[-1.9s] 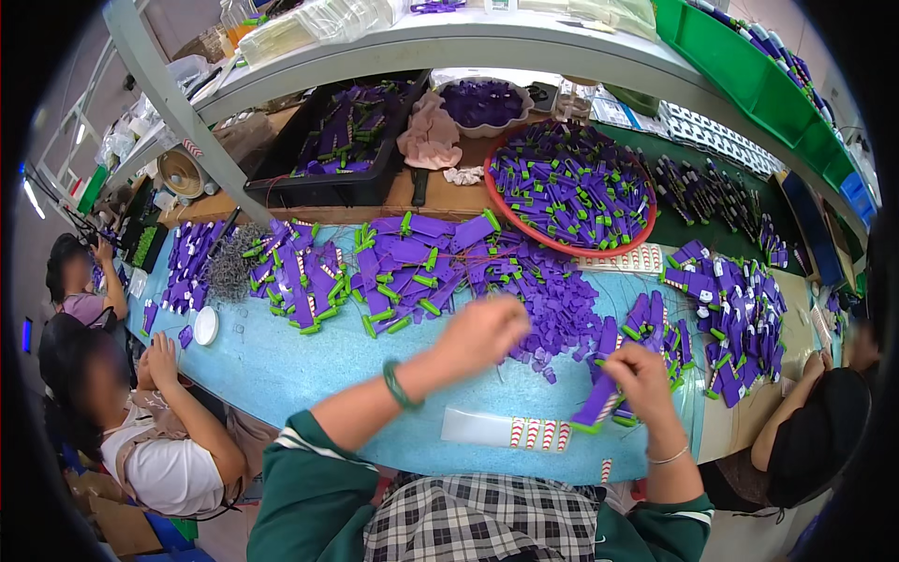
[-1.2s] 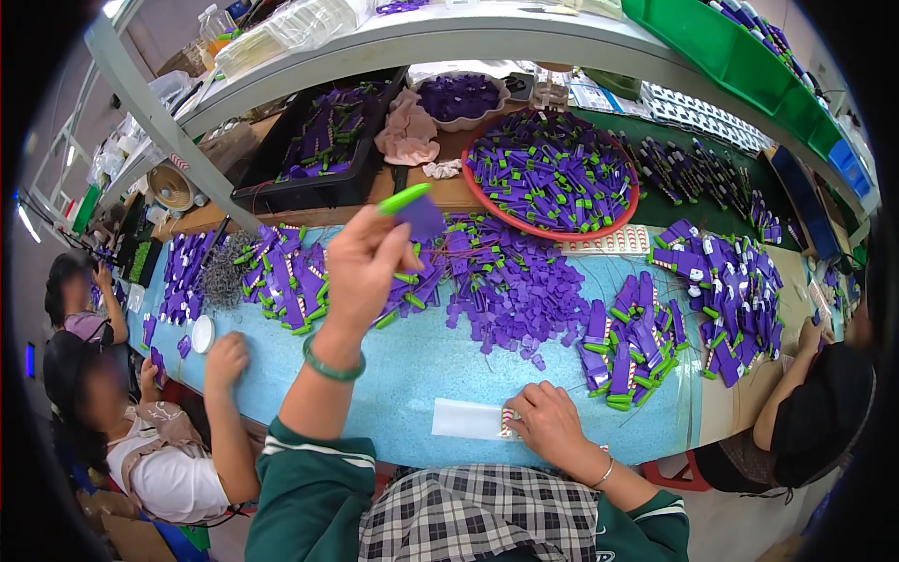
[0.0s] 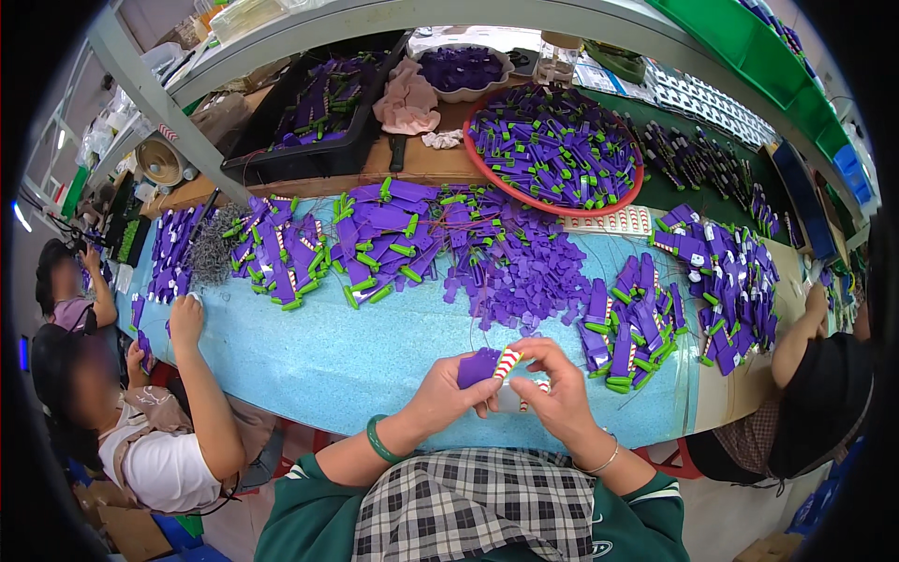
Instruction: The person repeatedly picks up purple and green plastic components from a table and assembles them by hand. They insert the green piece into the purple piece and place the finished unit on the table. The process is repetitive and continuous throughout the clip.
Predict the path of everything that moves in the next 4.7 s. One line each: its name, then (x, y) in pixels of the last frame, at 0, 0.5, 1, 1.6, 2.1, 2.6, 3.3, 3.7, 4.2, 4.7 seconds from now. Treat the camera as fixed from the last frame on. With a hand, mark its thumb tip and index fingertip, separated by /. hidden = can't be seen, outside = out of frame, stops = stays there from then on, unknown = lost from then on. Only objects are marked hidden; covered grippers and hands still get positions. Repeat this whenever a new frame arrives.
purple housing with green end: (479, 370) (487, 355) (487, 357) (489, 367) (498, 383) (503, 395) (492, 392) (496, 403) (531, 361) (533, 358)
red and white striped sticker: (506, 364) (511, 365) (507, 368) (510, 375) (512, 392) (491, 403) hidden hidden hidden (547, 357)
left hand: (500, 381)/(503, 374) (491, 366)/(501, 345) (487, 367)/(501, 347) (502, 388)/(512, 369) (504, 393)/(517, 393) (509, 390)/(506, 424) (479, 401)/(480, 408) (480, 410)/(485, 409) (507, 365)/(507, 357) (470, 299)/(482, 285)
right hand: (513, 377)/(518, 368) (504, 380)/(510, 375) (502, 380)/(510, 377) (504, 380)/(519, 385) (498, 394)/(503, 361) (501, 385)/(483, 390) (497, 367)/(503, 378) (496, 399)/(498, 424) (529, 380)/(528, 364) (538, 375)/(530, 346)

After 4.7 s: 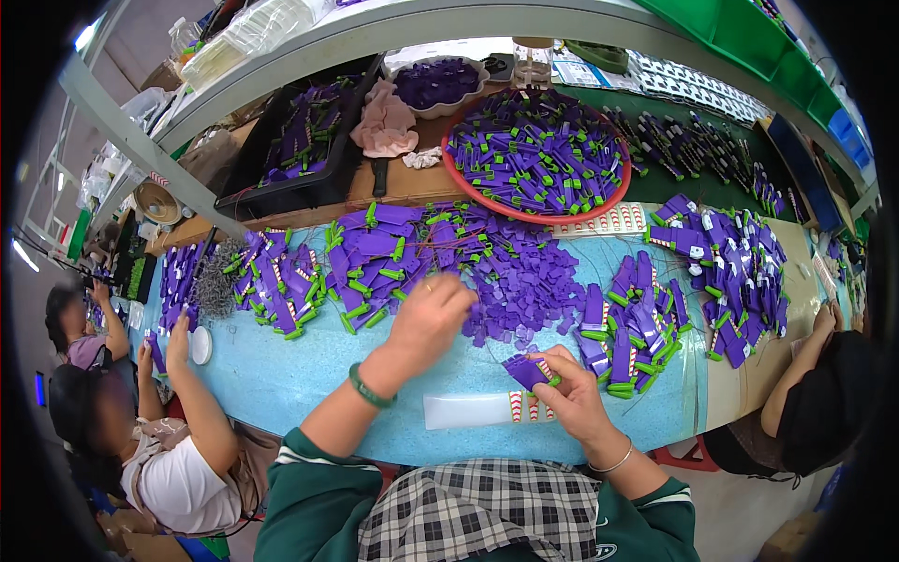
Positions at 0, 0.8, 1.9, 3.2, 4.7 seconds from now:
purple housing with green end: (530, 371) (513, 384) (477, 413) (510, 399) (586, 366)
red and white striped sticker: (544, 370) (528, 385) hidden hidden hidden
small green-tipped purple insert: (465, 299) (480, 371) hidden hidden hidden
left hand: (463, 316)/(474, 301) (481, 382)/(480, 369) (474, 423)/(468, 417) (513, 406)/(509, 402) (282, 171)/(307, 165)
right hand: (535, 387)/(525, 360) (523, 394)/(518, 373) (511, 407)/(515, 401) (514, 396)/(523, 389) (515, 401)/(517, 395)

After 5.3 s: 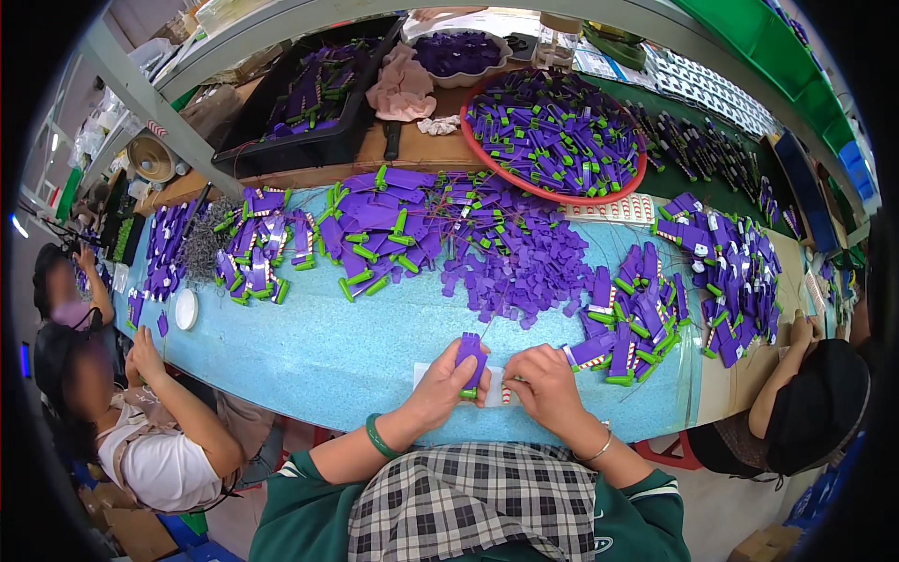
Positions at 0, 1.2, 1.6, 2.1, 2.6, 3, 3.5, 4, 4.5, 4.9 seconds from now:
purple housing with green end: (471, 364) (486, 349) (487, 349) (490, 358) (499, 387) (503, 386) (494, 385) (499, 393) (544, 332) (534, 339)
red and white striped sticker: (506, 392) (507, 354) (508, 356) (512, 363) (495, 386) (518, 395) (533, 372) (547, 351) (559, 332) (548, 337)
left hand: (478, 364)/(486, 353) (488, 359)/(502, 334) (490, 367)/(504, 338) (505, 377)/(513, 356) (503, 367)/(509, 399) (506, 382)/(509, 386) (483, 388)/(486, 398) (483, 400)/(487, 395) (481, 269)/(473, 263) (453, 283)/(453, 270)
right hand: (510, 383)/(511, 378) (501, 364)/(510, 362) (501, 365)/(512, 364) (506, 369)/(520, 370) (484, 397)/(486, 362) (538, 346)/(501, 342) (501, 361)/(505, 371) (513, 404)/(513, 425) (546, 343)/(540, 335) (537, 355)/(535, 319)

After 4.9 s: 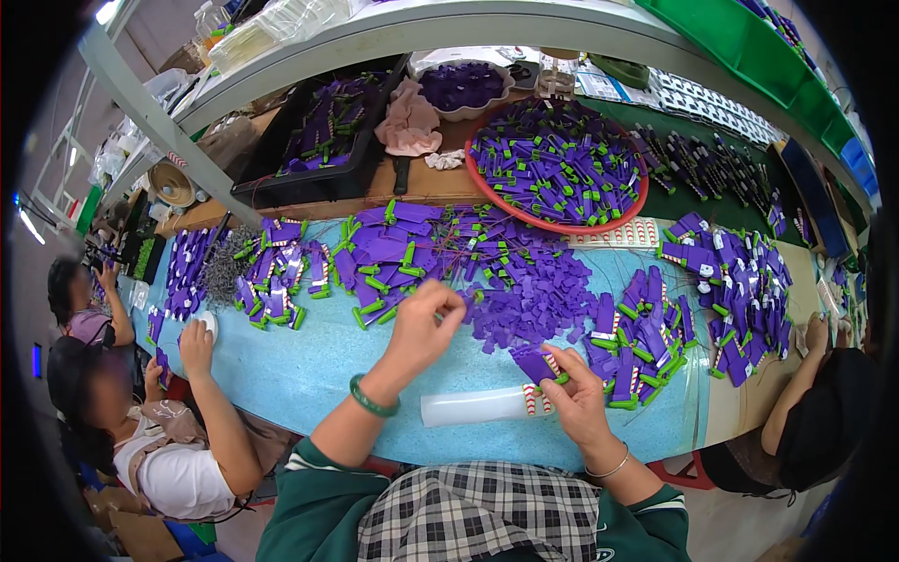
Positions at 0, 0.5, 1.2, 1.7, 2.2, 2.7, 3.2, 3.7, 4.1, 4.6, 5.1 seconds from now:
purple housing with green end: (538, 365) (518, 378) (484, 408) (410, 357) (464, 367) (491, 394) (502, 406) (532, 397) (557, 389) (589, 378) (589, 378)
purple housing with green end: hidden hidden hidden hidden hidden hidden hidden hidden (308, 208) (487, 394) (471, 373)
red and white striped sticker: (552, 364) (528, 380) (493, 402) hidden hidden hidden hidden hidden hidden hidden hidden
small green-tipped purple insert: (465, 299) (495, 368) (502, 417) hidden hidden hidden hidden hidden hidden hidden hidden
small flat purple cap: hidden hidden hidden hidden (500, 370) (502, 385) (510, 394) hidden hidden hidden hidden
left hand: (461, 312)/(462, 300) (488, 379)/(495, 370) (493, 416)/(498, 403) (425, 360)/(423, 357) (469, 370)/(471, 373) (502, 403)/(494, 392) (518, 402)/(519, 407) (390, 252)/(393, 243) (306, 222)/(303, 201) (459, 386)/(491, 388) (485, 393)/(465, 337)
right hand: (542, 381)/(539, 346) (532, 394)/(524, 369) (505, 442)/(492, 408) (516, 342)/(522, 338) (506, 372)/(511, 364) (504, 389)/(513, 385) (514, 386)/(521, 385) (558, 405)/(557, 389) (527, 398)/(530, 391) (509, 404)/(508, 400) (530, 397)/(533, 389)

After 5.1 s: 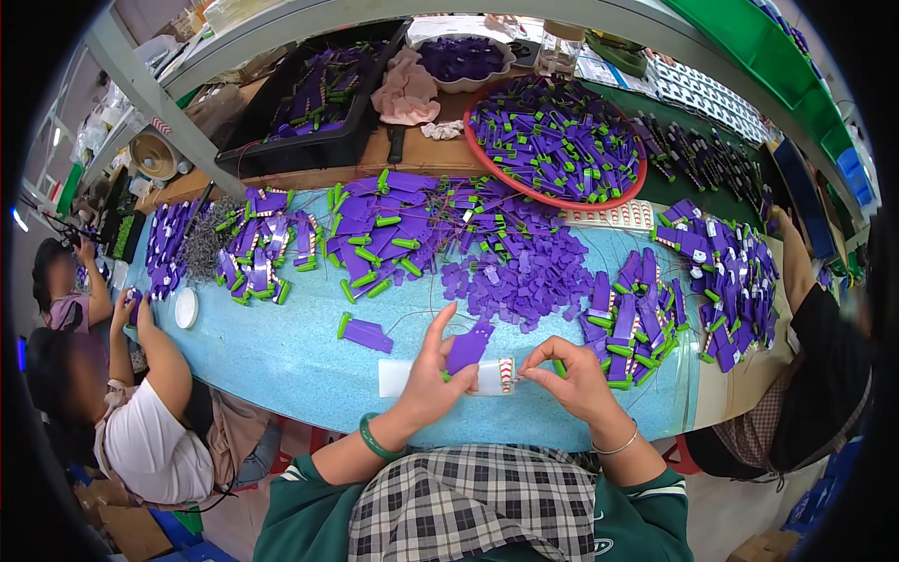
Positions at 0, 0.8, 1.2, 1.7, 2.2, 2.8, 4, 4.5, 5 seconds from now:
purple housing with green end: (466, 350) (482, 374) (476, 350) (485, 349) (485, 356) (490, 369) (495, 394) (495, 389) (537, 333)
red and white striped sticker: (506, 375) (508, 376) (511, 356) (501, 360) (500, 363) (503, 372) hidden hidden (559, 333)
left hand: (480, 370)/(460, 312) (498, 377)/(499, 374) (487, 358)/(489, 337) (488, 367)/(498, 339) (499, 377)/(503, 354) (490, 374)/(510, 374) (478, 393)/(483, 403) (477, 390)/(486, 390) (470, 271)/(471, 264)
right hand: (526, 375)/(529, 367) (513, 372)/(517, 358) (505, 366)/(510, 362) (500, 370)/(510, 366) (500, 372)/(510, 372) (498, 376)/(512, 350) (496, 368)/(499, 377) (518, 418)/(516, 430) (541, 348)/(537, 330)

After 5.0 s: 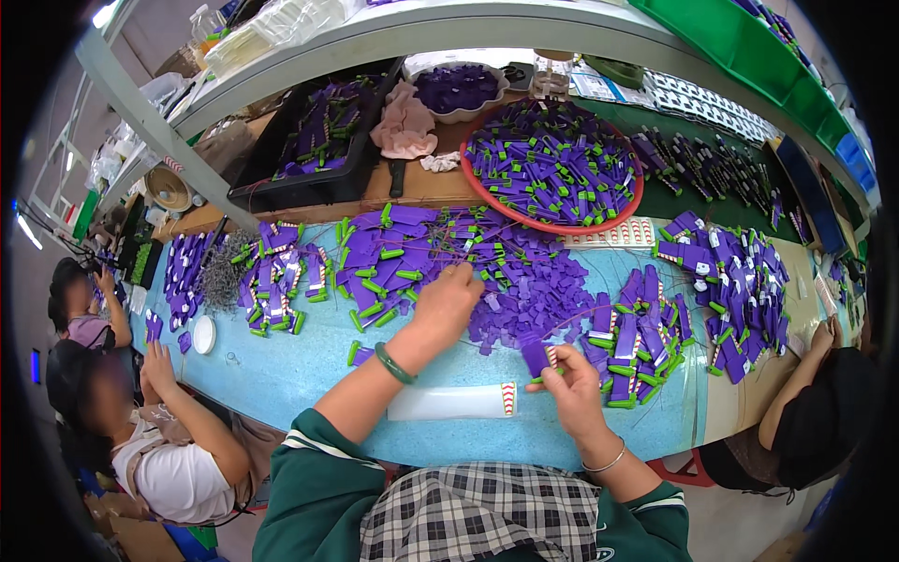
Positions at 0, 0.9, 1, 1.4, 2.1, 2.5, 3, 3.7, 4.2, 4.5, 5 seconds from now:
purple housing with green end: (538, 357) (521, 385) (516, 389) (491, 418) (467, 395) (440, 358) (504, 399) (542, 417) (596, 373) stops
purple housing with green end: (361, 355) (361, 355) (361, 355) (361, 355) (361, 355) (361, 355) (361, 355) (361, 355) (350, 344) (463, 382) (462, 377)
red and white striped sticker: (552, 357) (530, 384) (529, 392) (494, 416) (468, 388) (448, 366) (494, 392) (549, 420) hidden hidden hidden
red and white striped sticker: (508, 400) (508, 400) (508, 400) (508, 400) (508, 400) (508, 400) (508, 400) (508, 400) (508, 400) (503, 408) (490, 378)
small green-tipped purple insert: hidden (487, 376) (483, 376) (509, 418) hidden hidden hidden hidden hidden hidden hidden
small flat purple cap: hidden hidden hidden hidden hidden (559, 355) (514, 387) hidden hidden hidden hidden
left hand: (473, 298)/(473, 292) (481, 385)/(482, 373) (482, 387)/(484, 374) (501, 427)/(501, 418) (472, 405)/(469, 400) (442, 355)/(453, 352) (512, 406)/(510, 397) (497, 410)/(502, 389) (356, 357)/(356, 348) (475, 389)/(482, 380) (490, 390)/(490, 390)
right hand: (542, 371)/(538, 353) (525, 398)/(527, 373) (525, 403)/(522, 381) (515, 428)/(504, 409) (562, 368)/(558, 362) (562, 356)/(561, 347) (516, 393)/(522, 387) (555, 376)/(558, 374) (514, 395)/(515, 382) (514, 394)/(512, 391) (508, 384)/(514, 374)

